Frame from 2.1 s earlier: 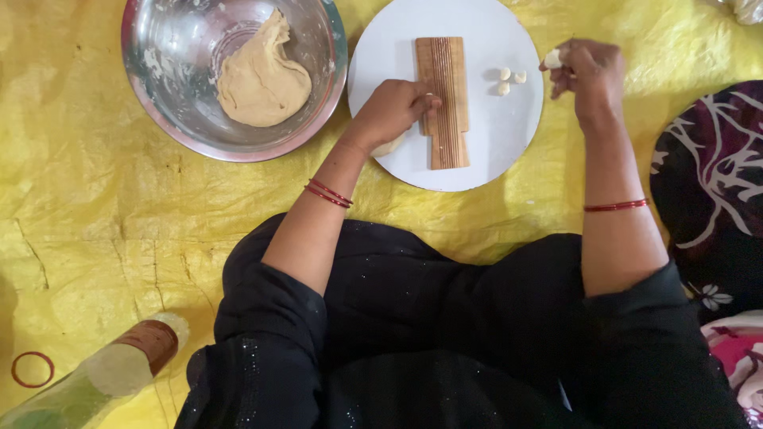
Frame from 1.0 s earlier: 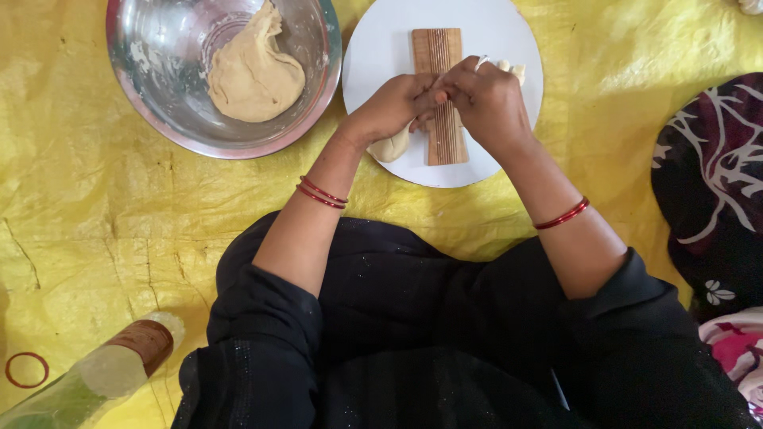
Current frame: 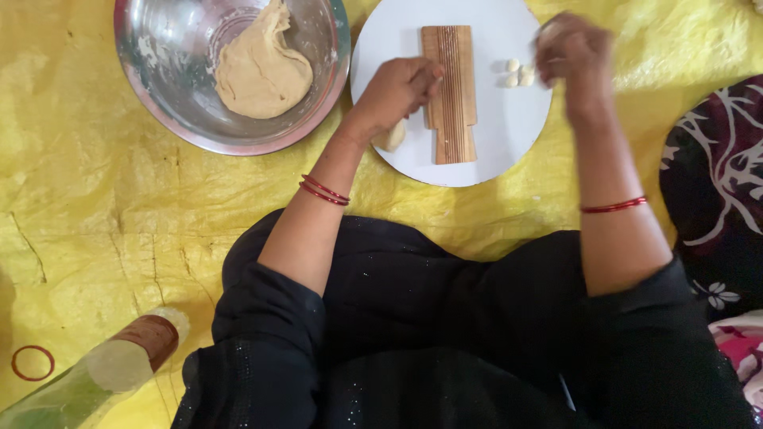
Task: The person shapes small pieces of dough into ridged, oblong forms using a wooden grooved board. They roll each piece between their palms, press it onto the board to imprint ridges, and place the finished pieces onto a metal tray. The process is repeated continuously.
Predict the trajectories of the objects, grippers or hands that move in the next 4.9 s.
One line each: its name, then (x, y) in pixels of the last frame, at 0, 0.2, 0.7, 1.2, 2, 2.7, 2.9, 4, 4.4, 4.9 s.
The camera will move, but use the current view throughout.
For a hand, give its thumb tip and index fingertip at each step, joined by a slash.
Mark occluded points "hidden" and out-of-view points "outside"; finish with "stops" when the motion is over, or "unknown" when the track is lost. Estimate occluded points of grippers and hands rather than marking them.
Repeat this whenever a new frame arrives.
small dough piece: (548, 35) (565, 44) (526, 67) hidden hidden hidden hidden hidden hidden hidden
left hand: (442, 63)/(444, 87) (432, 52)/(427, 83) (421, 47)/(438, 54) (426, 62)/(442, 20) (444, 95)/(441, 109) (433, 66)/(426, 88) (434, 70)/(425, 93) (453, 94)/(448, 110) (441, 81)/(448, 94) (443, 107)/(440, 114)
right hand: (557, 30)/(541, 59) (567, 46)/(553, 56) (531, 60)/(530, 51) (437, 109)/(434, 83) (446, 95)/(442, 83) (532, 55)/(517, 67) (561, 50)/(545, 54) (451, 91)/(455, 83) (451, 102)/(444, 83) (457, 102)/(456, 112)

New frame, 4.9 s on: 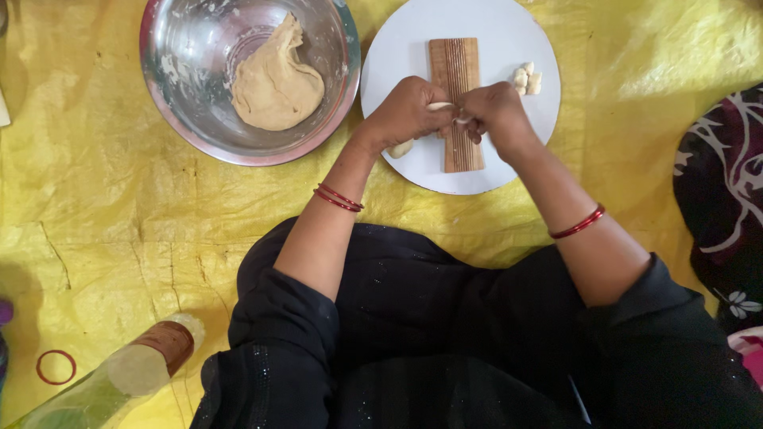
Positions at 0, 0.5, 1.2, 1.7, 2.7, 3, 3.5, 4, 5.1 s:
hand-sized dough lump: (402, 145) (400, 129) (405, 145) (399, 146) (410, 71) (410, 91) (376, 106) stops
small dough piece: (463, 118) (556, 55) hidden hidden hidden hidden hidden hidden hidden
small dough piece: hidden hidden hidden hidden (481, 112) (474, 78) hidden hidden hidden
left hand: (453, 114)/(449, 122) (444, 62)/(432, 93) (464, 98)/(455, 35) (453, 110)/(449, 124) (423, 71)/(414, 80) (403, 58)/(420, 23) (437, 86)/(484, 70) (408, 94)/(438, 41) (421, 89)/(440, 122)
right hand: (467, 110)/(466, 119) (572, 58)/(560, 61) (460, 118)/(455, 82) (457, 99)/(460, 89) (479, 103)/(485, 126) (493, 79)/(471, 81) (404, 144)/(408, 74) (369, 173)/(363, 79) (358, 171)/(352, 94)

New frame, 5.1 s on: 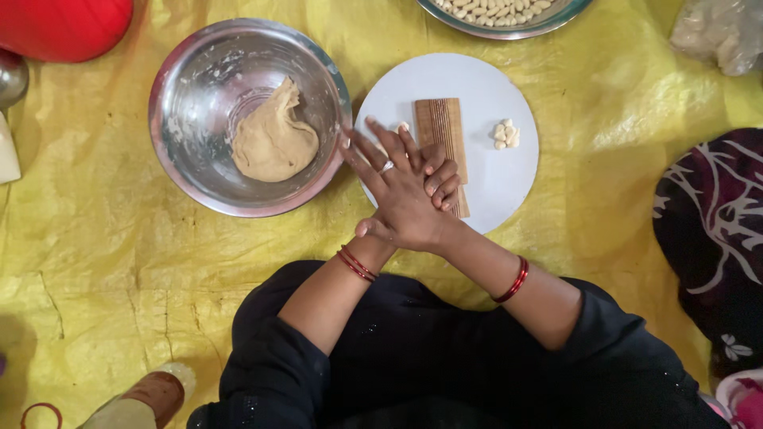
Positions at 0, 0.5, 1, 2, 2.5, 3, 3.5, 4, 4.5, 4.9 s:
small dough piece: hidden (399, 198) (460, 149) (428, 154) (429, 134) (442, 108) stops
small dough piece: hidden hidden hidden hidden hidden hidden hidden (522, 133) (521, 133) (488, 143)
left hand: (406, 148)/(426, 177) (366, 115)/(437, 101) (448, 155)/(431, 113) (448, 203)/(426, 129) (450, 203)/(421, 128) (451, 199)/(419, 120) (462, 145)/(454, 102) (415, 107)/(421, 84) (398, 99)/(406, 75) (392, 104)/(420, 85)
right hand: (350, 226)/(344, 157) (411, 183)/(408, 157) (461, 129)/(464, 122) (443, 137)/(457, 100) (450, 131)/(458, 92) (485, 70)/(485, 56) (513, 143)/(513, 117) (526, 140)/(535, 116) (527, 144)/(534, 129) (486, 151)/(493, 137)

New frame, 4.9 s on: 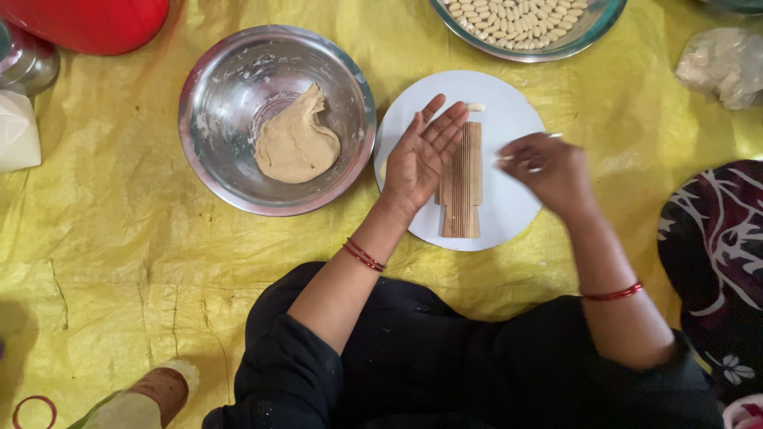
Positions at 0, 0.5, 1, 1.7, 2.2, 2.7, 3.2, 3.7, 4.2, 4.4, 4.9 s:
small dough piece: (504, 158) hidden hidden hidden hidden hidden (432, 186) (473, 139) (464, 159) (464, 158) (467, 148)
left hand: (419, 116)/(445, 103) (437, 155)/(483, 143) (430, 160)/(462, 144) (406, 138)/(446, 116) (417, 142)/(450, 121) (443, 160)/(484, 150) (398, 127)/(468, 124) (461, 135)/(449, 117) (449, 204)/(446, 156) (451, 204)/(450, 166) (453, 204)/(449, 164)
right hand: (502, 165)/(509, 154) (409, 189)/(413, 124) (387, 228)/(386, 145) (388, 220)/(380, 146) (399, 204)/(396, 132) (382, 210)/(388, 130) (465, 155)/(448, 108) (464, 151)/(469, 138) (458, 166)/(465, 153) (458, 166)/(464, 151) (462, 147)/(481, 106)

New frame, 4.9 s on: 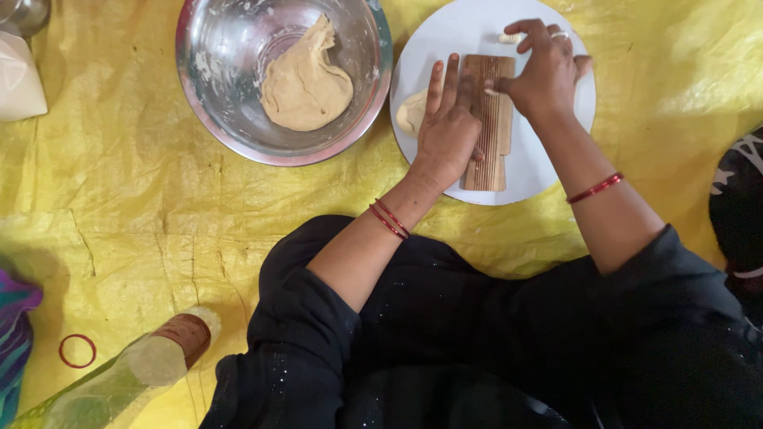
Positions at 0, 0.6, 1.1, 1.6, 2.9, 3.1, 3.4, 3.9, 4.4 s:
small dough piece: (492, 91) (501, 60) (542, 22) stops
left hand: (475, 157)/(472, 111) (478, 155)/(472, 121) (487, 141)/(487, 94) (493, 194)/(480, 189) (520, 273)/(510, 262) (542, 245)/(528, 232) (521, 273)/(491, 234) (413, 387)/(400, 336) outside
right hand: (488, 90)/(513, 38) (507, 69)/(530, 23) (685, 138)/(713, 122) (735, 319)/(713, 302) (685, 350)/(666, 337) (701, 357)/(680, 337) (758, 374)/(720, 339) outside outside

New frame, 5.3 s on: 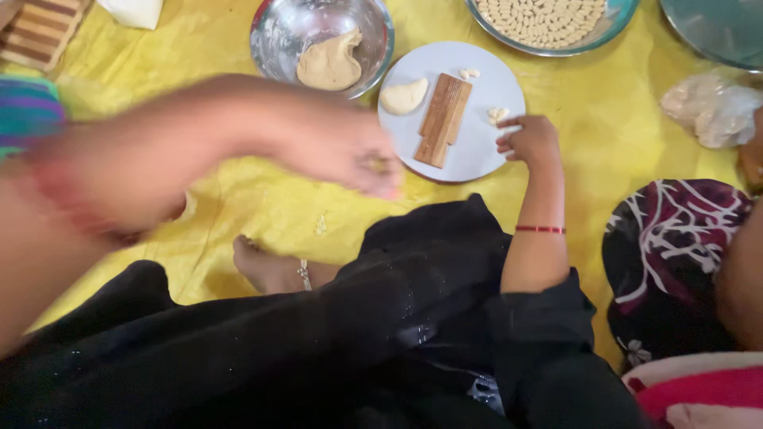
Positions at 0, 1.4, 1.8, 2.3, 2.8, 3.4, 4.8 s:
small dough piece: hidden hidden hidden hidden hidden (484, 70) (483, 98)
left hand: (390, 198)/(397, 182) (476, 59)/(503, 62) (472, 73)/(480, 58) (454, 54)/(492, 54) (446, 60)/(475, 75) (468, 49)/(473, 64) (455, 137)/(443, 102)
right hand: (509, 139)/(500, 128) (464, 50)/(467, 27) (457, 53)/(473, 15) (441, 65)/(461, 24) (459, 56)/(453, 31) (483, 70)/(487, 68) (498, 85)/(502, 78)

